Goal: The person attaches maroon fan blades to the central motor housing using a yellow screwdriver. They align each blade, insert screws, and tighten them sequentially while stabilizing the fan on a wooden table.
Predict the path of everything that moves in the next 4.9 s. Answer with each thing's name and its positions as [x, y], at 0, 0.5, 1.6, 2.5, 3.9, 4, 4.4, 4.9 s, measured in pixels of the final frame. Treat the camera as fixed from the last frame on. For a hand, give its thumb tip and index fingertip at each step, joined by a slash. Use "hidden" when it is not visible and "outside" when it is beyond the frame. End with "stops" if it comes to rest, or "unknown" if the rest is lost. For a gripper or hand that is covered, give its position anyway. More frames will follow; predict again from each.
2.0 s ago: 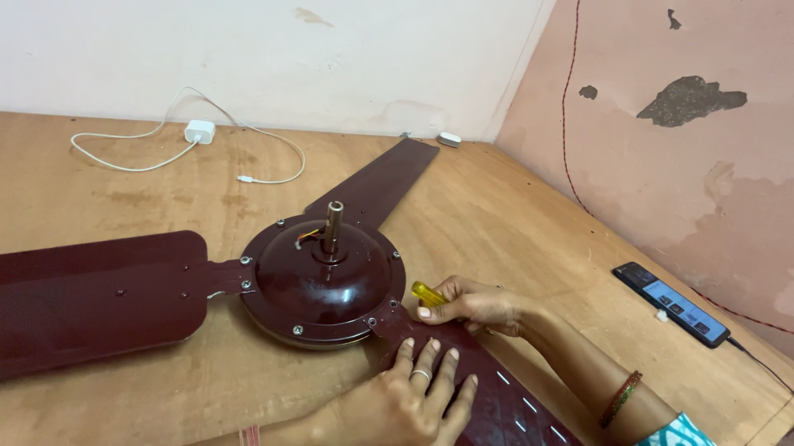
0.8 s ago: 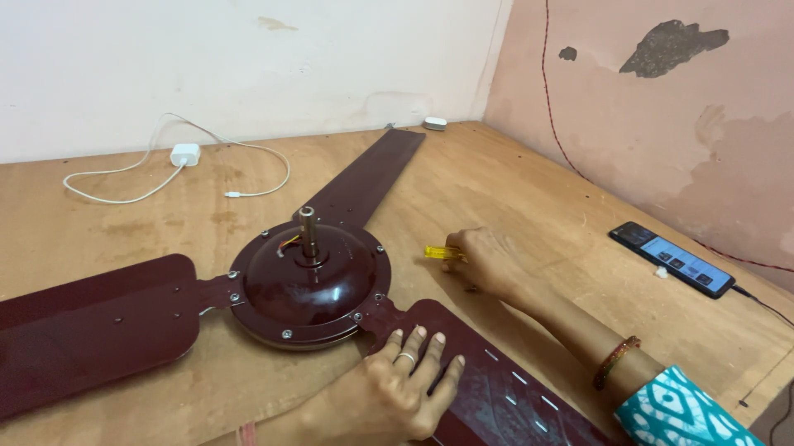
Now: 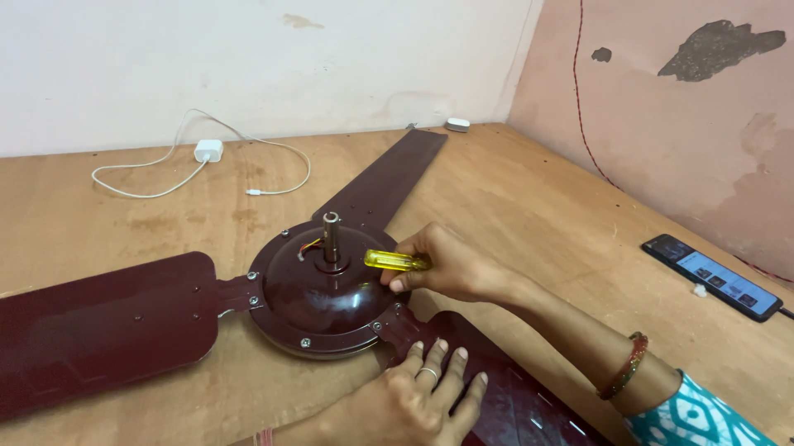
yellow screwdriver: [404, 261] [409, 272] [392, 294] [396, 295] [391, 290] [394, 292] [391, 297] [396, 278]
left hand: [458, 416]/[472, 372] [460, 420]/[473, 372] [464, 421]/[474, 372] [471, 430]/[472, 371] [471, 427]/[473, 371] [469, 424]/[473, 372] [459, 410]/[477, 373] [461, 409]/[476, 373]
right hand: [390, 288]/[385, 277] [399, 301]/[390, 282] [405, 297]/[407, 289] [407, 303]/[398, 293] [395, 305]/[390, 289] [401, 306]/[395, 288] [403, 305]/[400, 292] [386, 305]/[408, 284]

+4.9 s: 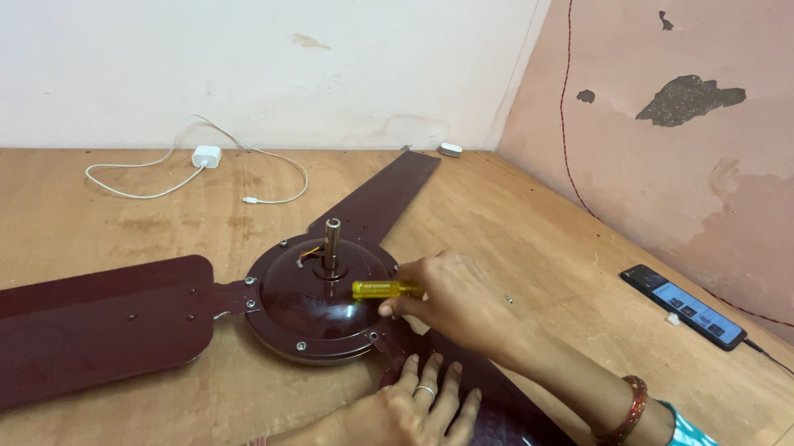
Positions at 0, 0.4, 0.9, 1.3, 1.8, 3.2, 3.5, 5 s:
yellow screwdriver: [395, 290] [389, 264] [418, 235] [414, 246] [410, 248] hidden hidden [416, 248]
right hand: [384, 316]/[406, 297] [385, 285]/[400, 276] [397, 249]/[407, 222] [393, 264]/[406, 237] [391, 264]/[406, 240] unknown

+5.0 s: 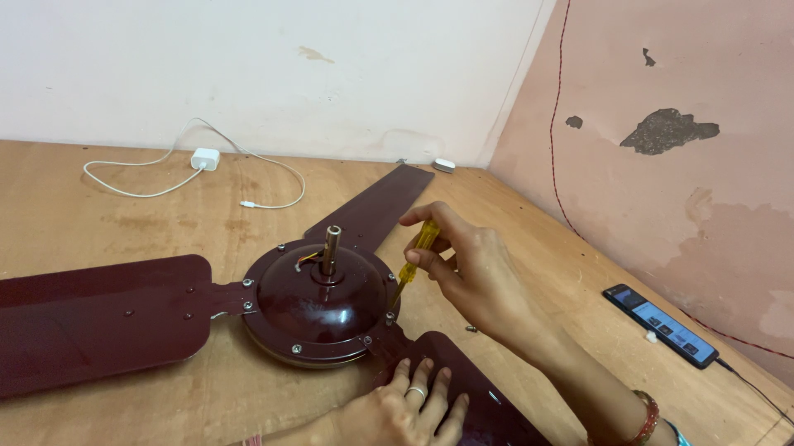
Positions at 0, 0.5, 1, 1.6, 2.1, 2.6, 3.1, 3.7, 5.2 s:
yellow screwdriver: [414, 258] [413, 259] [411, 262] [418, 257] [409, 269] [405, 269] [404, 272] stops
left hand: [442, 431]/[457, 395] [442, 430]/[455, 395] [434, 428]/[450, 394] [421, 296]/[418, 291] [404, 297]/[392, 290] [394, 296]/[393, 292] [405, 305]/[390, 297] [402, 303]/[393, 293] [394, 302]/[398, 293]
right hand: [406, 251]/[408, 222] [406, 252]/[406, 223] [404, 254]/[403, 220] [404, 258]/[402, 221] [401, 256]/[404, 229] [404, 247]/[407, 229] [411, 250]/[413, 228] [415, 249]/[416, 225] [428, 253]/[417, 230]

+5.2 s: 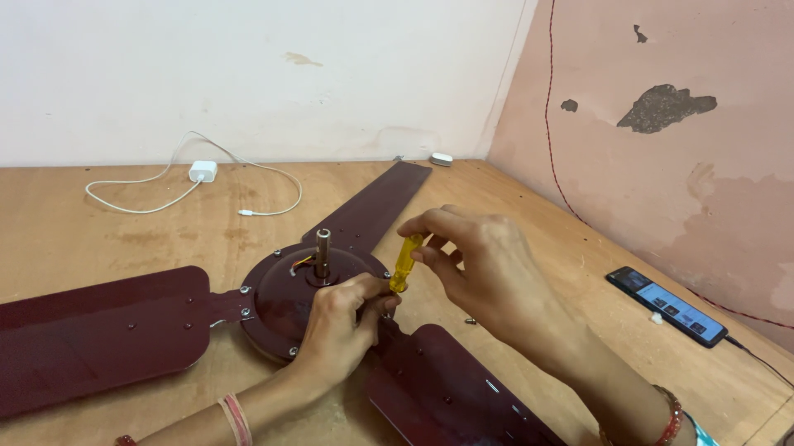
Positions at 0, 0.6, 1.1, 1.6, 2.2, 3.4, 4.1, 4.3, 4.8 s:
left hand: [392, 299]/[394, 289] [391, 301]/[391, 290] [391, 298]/[394, 291] [394, 303]/[391, 290] [394, 300]/[391, 289] [394, 307]/[389, 290] [399, 309]/[391, 284] [393, 306]/[392, 288] [386, 306]/[394, 269]
right hand: [416, 248]/[404, 226] [399, 253]/[443, 251] [413, 250]/[412, 233] [400, 262]/[436, 255] [407, 251]/[417, 238] [385, 264]/[426, 259] [405, 250]/[432, 244] [397, 257]/[437, 248] [411, 254]/[417, 238]

